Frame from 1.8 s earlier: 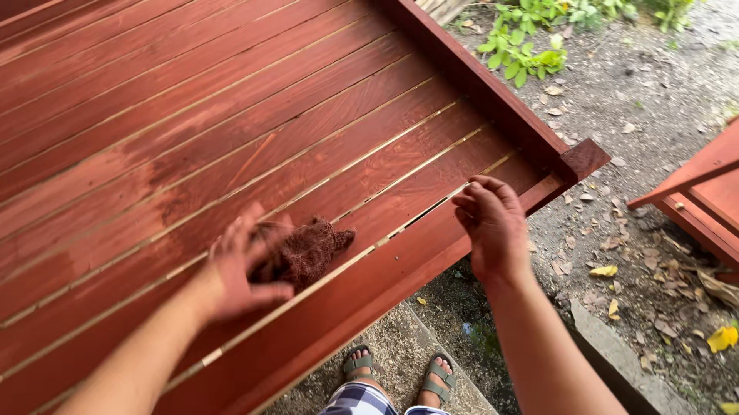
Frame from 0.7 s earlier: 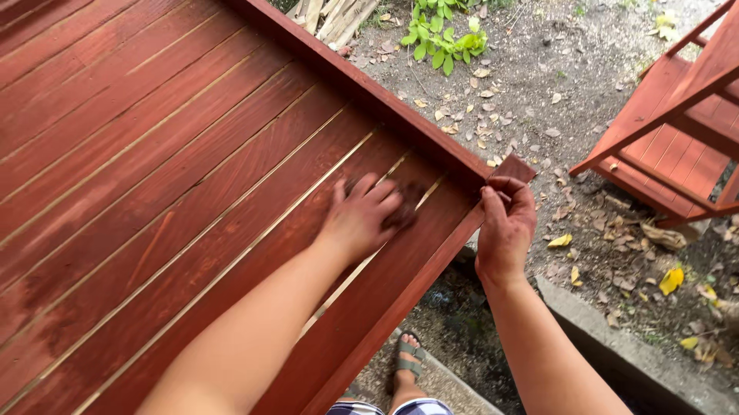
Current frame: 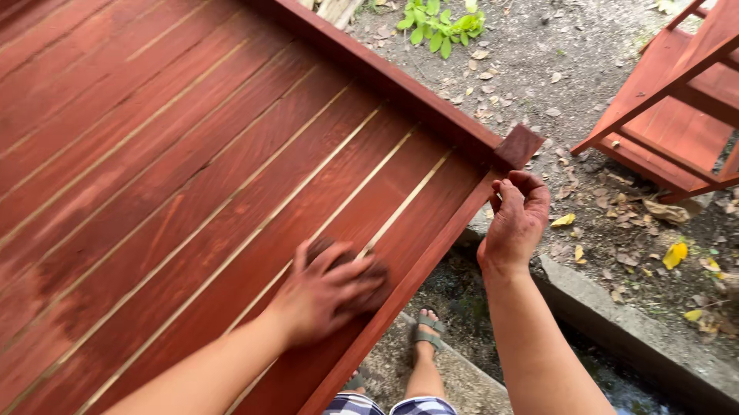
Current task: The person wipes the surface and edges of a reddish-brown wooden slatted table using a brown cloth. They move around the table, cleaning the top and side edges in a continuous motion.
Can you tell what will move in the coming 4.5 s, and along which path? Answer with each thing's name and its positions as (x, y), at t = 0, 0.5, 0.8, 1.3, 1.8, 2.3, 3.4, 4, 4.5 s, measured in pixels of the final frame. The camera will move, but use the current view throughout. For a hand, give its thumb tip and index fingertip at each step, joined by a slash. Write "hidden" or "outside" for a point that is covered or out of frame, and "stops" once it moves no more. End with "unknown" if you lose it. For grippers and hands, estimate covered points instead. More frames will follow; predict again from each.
brown cloth: (352, 279) (450, 169) (381, 255) (230, 359) (386, 129) (348, 172) (366, 137) (194, 279) (331, 130)
left hand: (350, 316)/(371, 281) (464, 192)/(474, 168) (383, 287)/(393, 265) (256, 382)/(252, 345) (405, 148)/(402, 121) (363, 197)/(360, 166) (391, 150)/(387, 124) (221, 276)/(200, 265) (355, 148)/(350, 122)
right hand: (507, 183)/(516, 175) (518, 163)/(525, 154) (458, 168)/(463, 158) (405, 172)/(408, 165) (456, 170)/(456, 161) (411, 171)/(412, 161) (396, 61)/(399, 51) (385, 84)/(406, 81) (384, 86)/(404, 82)

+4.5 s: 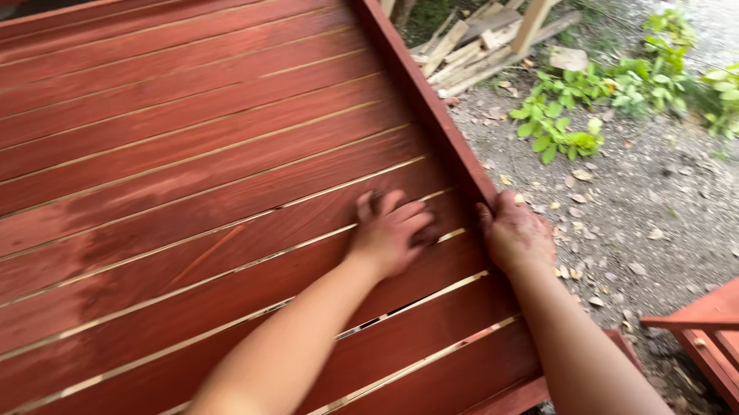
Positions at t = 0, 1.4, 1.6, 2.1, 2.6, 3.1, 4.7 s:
brown cloth: (406, 219) (416, 198) (343, 233) (163, 265) (287, 214) outside (232, 185)
left hand: (422, 248)/(428, 221) (429, 213)/(436, 189) (360, 259)/(359, 234) (157, 247)/(162, 241) (305, 220)/(311, 213) outside (261, 201)/(259, 186)
right hand: (479, 205)/(502, 208) (438, 194)/(441, 159) (432, 193)/(439, 153) (396, 186)/(422, 151) (332, 190)/(343, 173) (217, 241)/(233, 218) (285, 247)/(288, 224)

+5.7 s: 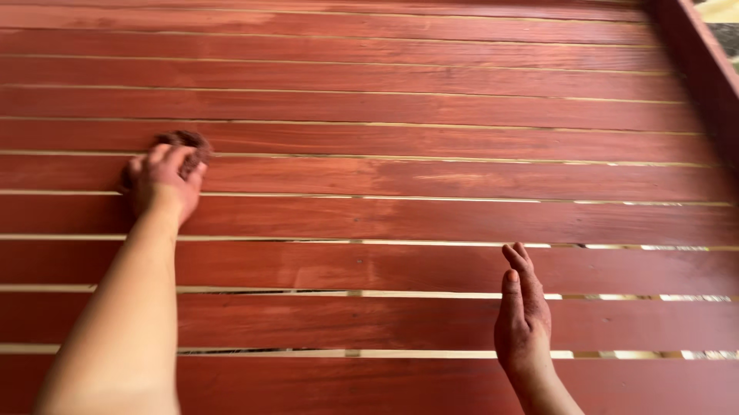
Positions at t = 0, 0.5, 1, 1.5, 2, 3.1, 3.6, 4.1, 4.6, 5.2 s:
brown cloth: (176, 154) (515, 167) (361, 161) (438, 168) (495, 170) (213, 161) (569, 211) (297, 192) (220, 215) (646, 256)
left hand: (208, 168)/(198, 152) (523, 198)/(534, 183) (359, 186)/(369, 171) (430, 189)/(446, 176) (497, 198)/(514, 184) (234, 182)/(231, 165) (590, 251)/(599, 233) (312, 213)/(311, 202) (247, 232)/(239, 212) (656, 299)/(674, 277)
right hand: (512, 273)/(507, 249) (580, 290)/(571, 261) (573, 298)/(564, 267) (588, 307)/(579, 277) (639, 323)/(628, 292) (577, 290)/(583, 261) (615, 312)/(624, 283) (584, 290)/(590, 258) (589, 306)/(594, 276) (716, 382)/(734, 352)

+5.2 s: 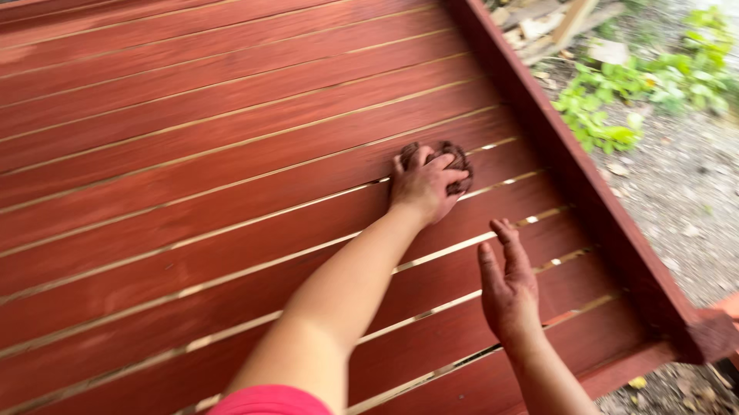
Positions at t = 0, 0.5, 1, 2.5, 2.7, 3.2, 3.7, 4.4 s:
brown cloth: (441, 167) (379, 188) (271, 234) (494, 157) (408, 185) (435, 203) (609, 240) (554, 131)
left hand: (457, 199)/(465, 177) (382, 219)/(399, 197) (287, 260)/(301, 234) (495, 179)/(507, 157) (412, 205)/(415, 189) (446, 227)/(449, 210) (645, 259)/(645, 247) (584, 140)/(569, 133)
right hand: (481, 248)/(494, 221) (463, 258)/(480, 231) (482, 254)/(501, 225) (558, 273)/(578, 244) (533, 262)/(550, 233) (551, 275)/(572, 242) outside (709, 267)/(720, 243)

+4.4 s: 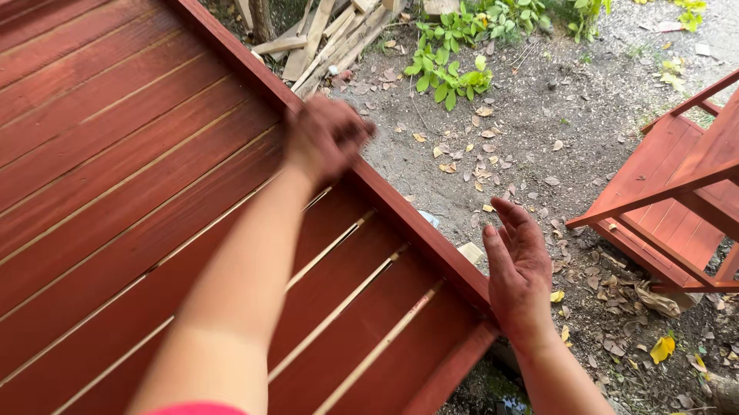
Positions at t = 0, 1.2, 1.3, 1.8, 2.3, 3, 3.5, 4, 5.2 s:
brown cloth: (339, 133) (459, 249) (476, 265) (363, 146) (446, 224) (433, 213) (291, 80) (349, 284) (428, 309)
left hand: (370, 133)/(355, 130) (495, 267)/(453, 226) (506, 281)/(473, 234) (381, 158)/(348, 123) (467, 235)/(429, 201) (451, 225)/(417, 186) (299, 88)/(281, 52) (325, 292)/(350, 290) (424, 323)/(442, 310)
right hand: (490, 232)/(497, 202) (559, 296)/(564, 253) (559, 290)/(564, 250) (585, 298)/(591, 258) (580, 292)/(588, 248) (531, 284)/(534, 244) (476, 239)/(484, 208) (518, 247)/(527, 215) (548, 253)/(557, 216)

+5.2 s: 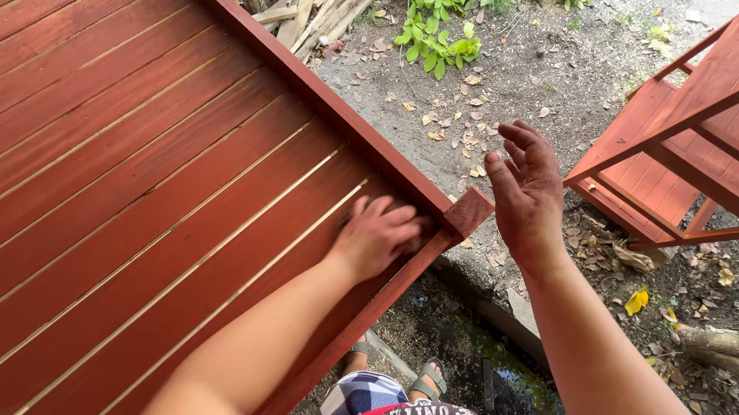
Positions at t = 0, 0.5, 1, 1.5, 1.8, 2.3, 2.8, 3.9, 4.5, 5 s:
brown cloth: (402, 231) (309, 287) (378, 207) (390, 219) (413, 222) (449, 188) (453, 197) (402, 255) (413, 239) (396, 262)
left hand: (398, 244)/(413, 231) (305, 309)/(312, 294) (381, 222)/(390, 205) (400, 228)/(403, 216) (428, 216)/(426, 199) (462, 204)/(463, 180) (456, 225)/(468, 207) (419, 261)/(423, 247) (432, 250)/(444, 228) (409, 270)/(413, 257)
right hand: (491, 157)/(500, 127) (448, 149)/(455, 123) (514, 174)/(525, 148) (593, 228)/(603, 198) (604, 244)/(608, 210) (596, 253)/(604, 225) (554, 260)/(563, 235) (491, 291)/(498, 275) (493, 284)/(495, 267) (500, 310)/(504, 294)

